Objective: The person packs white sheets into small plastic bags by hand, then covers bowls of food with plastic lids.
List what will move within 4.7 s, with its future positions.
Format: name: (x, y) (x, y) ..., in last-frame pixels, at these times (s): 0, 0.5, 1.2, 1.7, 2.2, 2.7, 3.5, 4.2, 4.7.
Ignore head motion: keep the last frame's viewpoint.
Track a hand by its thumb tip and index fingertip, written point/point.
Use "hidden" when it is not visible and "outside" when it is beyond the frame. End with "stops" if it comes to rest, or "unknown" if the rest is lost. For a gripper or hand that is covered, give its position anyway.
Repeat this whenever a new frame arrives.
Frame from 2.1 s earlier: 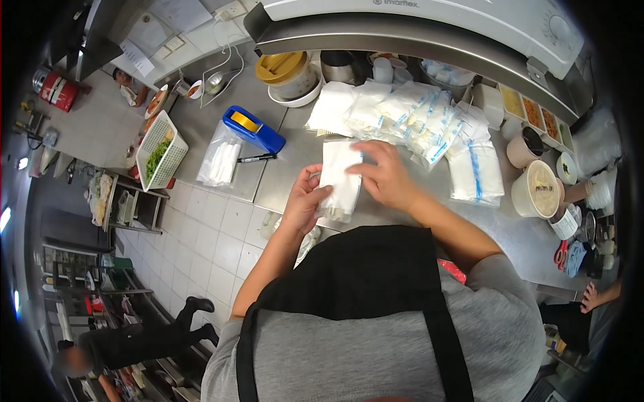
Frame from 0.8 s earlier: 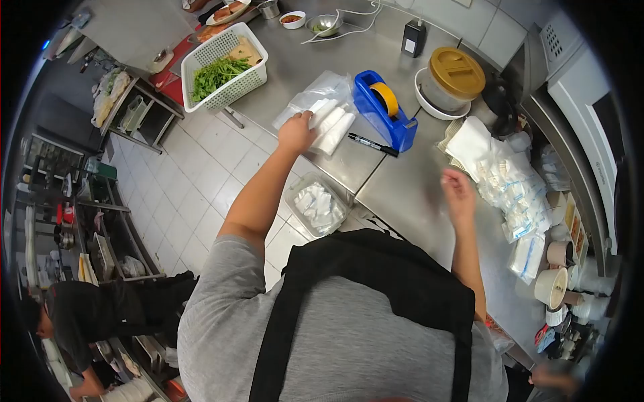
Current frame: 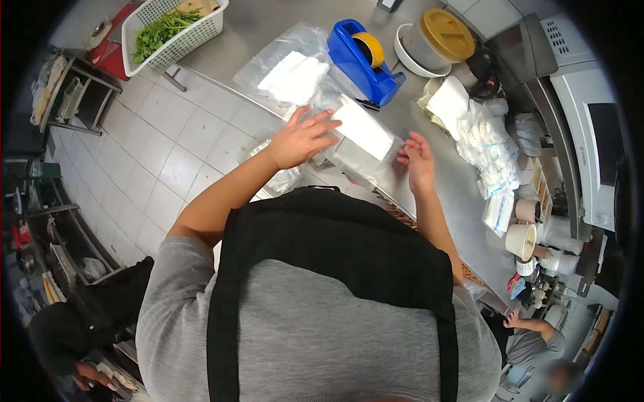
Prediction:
clear plastic bag of white sheets: (358, 133) (419, 164) (409, 157) (405, 154) (407, 153) (414, 153) (409, 155) stops
black marker pen: (366, 104) (366, 104) (366, 104) (341, 82) (348, 22) (351, 19) (356, 15) stops
left hand: (316, 145)/(331, 140) (400, 118)/(409, 115) (341, 147)/(360, 138) (339, 96)/(333, 75) (337, 27)/(343, 19) (363, 22)/(384, 9) (375, 161)/(373, 149) (381, 145)/(375, 142) (398, 152)/(408, 150)
right hand: (406, 147)/(410, 134) (464, 163)/(465, 150) (431, 193)/(427, 188) (432, 192)/(427, 187) (433, 191)/(430, 185) (436, 192)/(435, 185) (442, 168)/(440, 168) (443, 160)/(443, 161) (438, 156)/(443, 156)

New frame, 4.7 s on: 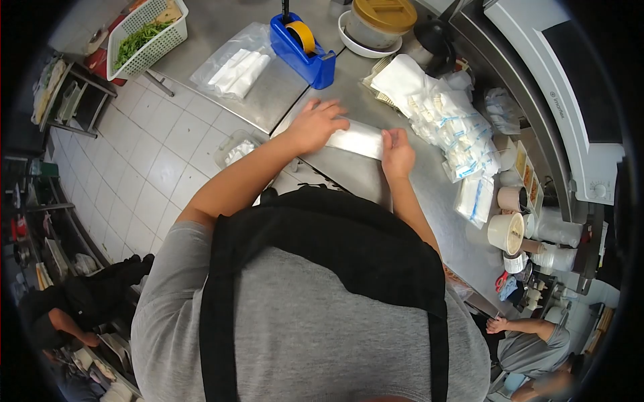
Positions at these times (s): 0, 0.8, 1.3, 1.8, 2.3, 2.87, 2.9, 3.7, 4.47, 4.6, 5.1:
clear plastic bag of white sheets: (352, 138) (355, 137) (356, 142) (354, 130) (358, 124) (357, 118) (357, 118) (262, 95) (266, 94) (269, 93) (274, 88)
left hand: (331, 128)/(342, 125) (341, 167)/(344, 160) (337, 189)/(347, 170) (346, 160)/(338, 158) (343, 139)/(332, 139) (347, 134)/(335, 127) (346, 133)/(335, 125) (266, 100)/(254, 90) (268, 98)/(255, 89) (271, 97)/(259, 88) (274, 90)/(266, 83)
right hand: (385, 133)/(392, 134) (363, 159)/(357, 149) (372, 182)/(367, 177) (365, 144)/(368, 145) (360, 134)/(367, 137) (358, 129)/(367, 125) (358, 127)/(365, 124) (308, 48)/(319, 59) (339, 63)/(338, 68) (337, 72)/(338, 77) (338, 94)/(346, 91)

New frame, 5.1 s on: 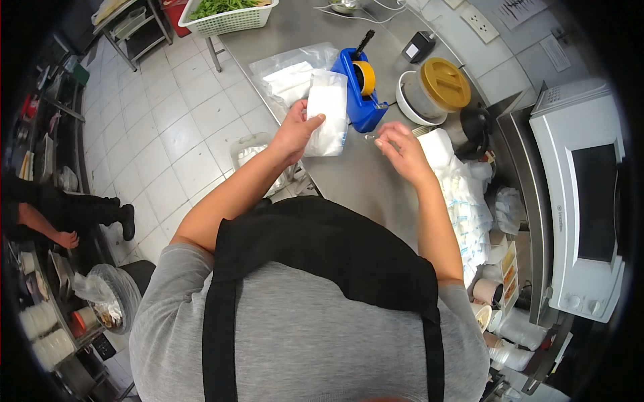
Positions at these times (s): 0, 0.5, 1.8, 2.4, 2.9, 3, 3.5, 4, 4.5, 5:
clear plastic bag of white sheets: (327, 114) (336, 125) (467, 193) (489, 199) (484, 196) (484, 196) (484, 196) hidden hidden hidden
clear plastic bag of white sheets: (288, 77) (288, 77) (288, 77) (288, 77) (299, 76) (307, 69) (347, 122) (376, 127) (365, 178) (364, 175)
left hand: (325, 115)/(319, 104) (333, 126)/(329, 118) (387, 182)/(400, 160) (263, 66)/(258, 56) (275, 62)/(273, 54) (299, 67)/(295, 56) (315, 88)/(310, 52) (342, 94)/(347, 81) (314, 169)/(320, 167) (327, 153)/(327, 148)
right hand: (377, 144)/(384, 144) (357, 132)/(373, 137) (472, 198)/(483, 196) (494, 202)/(502, 199) (378, 156)/(387, 138) (341, 143)/(357, 115) (371, 132)/(368, 124) (430, 157)/(437, 147) (388, 232)/(390, 222) (397, 204)/(397, 204)

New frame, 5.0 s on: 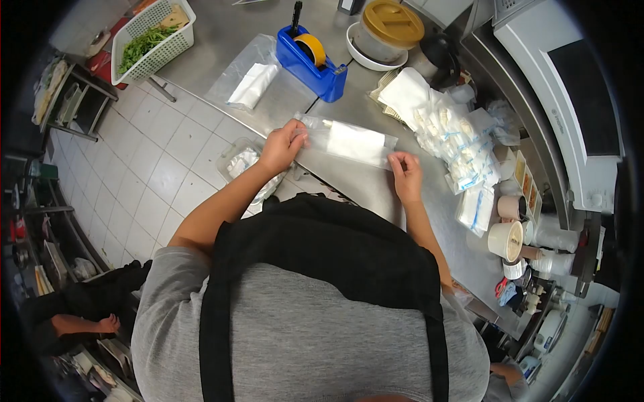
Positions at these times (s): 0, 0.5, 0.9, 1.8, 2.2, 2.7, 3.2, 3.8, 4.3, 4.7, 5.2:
clear plastic bag of white sheets: (351, 142) (350, 138) (348, 135) (352, 135) (350, 134) (351, 134) (357, 136) (357, 139) (358, 130) (357, 127) (358, 121)
left hand: (305, 137)/(304, 132) (310, 116)/(304, 117) (292, 103)/(294, 94) (348, 167)/(354, 163) (339, 165)/(351, 158) (345, 158)/(351, 148) (347, 163)/(350, 157) (338, 180)/(349, 177) (351, 160)/(348, 158) (354, 150)/(344, 145) (353, 141)/(341, 125)
right hand: (393, 158)/(393, 157) (388, 141)/(391, 141) (388, 143)/(394, 137) (382, 178)/(389, 168) (363, 182)/(368, 178) (358, 184)/(362, 186) (355, 194)/(356, 185) (384, 180)/(372, 172) (369, 173)/(374, 162) (367, 149)/(374, 152) (365, 131)/(373, 131)

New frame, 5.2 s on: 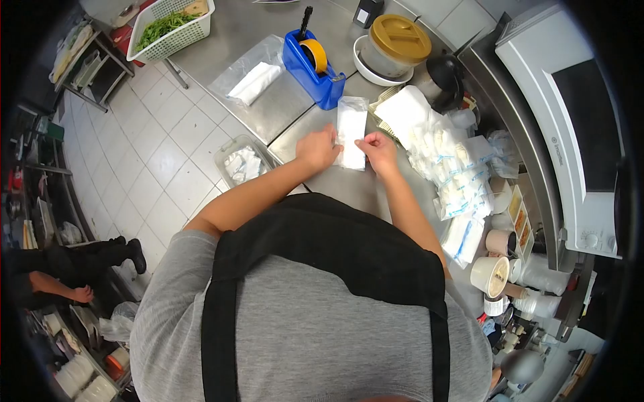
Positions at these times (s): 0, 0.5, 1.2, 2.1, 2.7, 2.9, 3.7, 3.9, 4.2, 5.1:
clear plastic bag of white sheets: (351, 133) (337, 118) (270, 84) (272, 83) (308, 97) (307, 95) (335, 124) (355, 120) (441, 143) hidden
left hand: (341, 151)/(332, 133) (326, 126)/(324, 112) (263, 94)/(258, 92) (266, 89)/(263, 82) (301, 107)/(300, 95) (300, 103)/(300, 91) (319, 107)/(326, 99) (342, 134)/(343, 107) (348, 147)/(353, 118) (257, 101)/(250, 93)
right hand: (356, 142)/(364, 144) (349, 126)/(354, 120) (344, 67)/(342, 73) (350, 101)/(355, 105) (321, 112)/(333, 97) (343, 84)/(355, 90) (362, 126)/(352, 114) (373, 137)/(399, 115) (441, 152)/(452, 149) (388, 137)/(391, 130)

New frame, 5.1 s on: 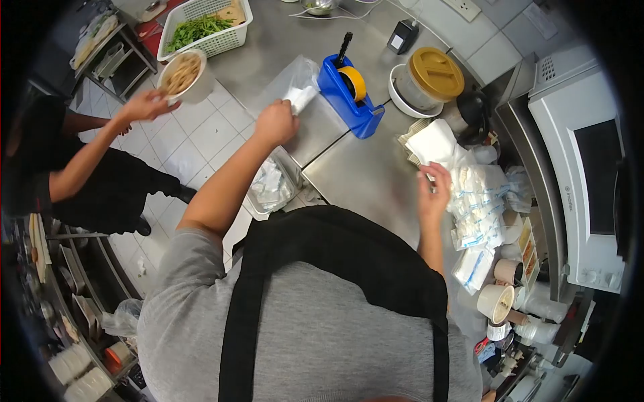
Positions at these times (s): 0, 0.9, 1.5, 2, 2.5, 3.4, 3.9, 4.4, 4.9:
clear plastic bag of white sheets: (297, 94) (363, 164) (370, 167) (377, 178) stops
white paper bowl of brown food: (186, 77) (272, 38) (273, 45) (365, 182) (471, 325) stops
left hand: (295, 122)/(288, 113) (249, 43)/(249, 51) (252, 36)/(248, 43) (327, 132)/(316, 140) (470, 293)/(463, 294) (466, 309)/(471, 302) (425, 332)/(421, 328) (438, 327)/(437, 320) (439, 325)/(432, 315)
right hand: (421, 174)/(424, 168) (361, 212)/(371, 199) (367, 214)/(381, 207) (379, 332)/(385, 328) (403, 363)/(407, 357) unknown

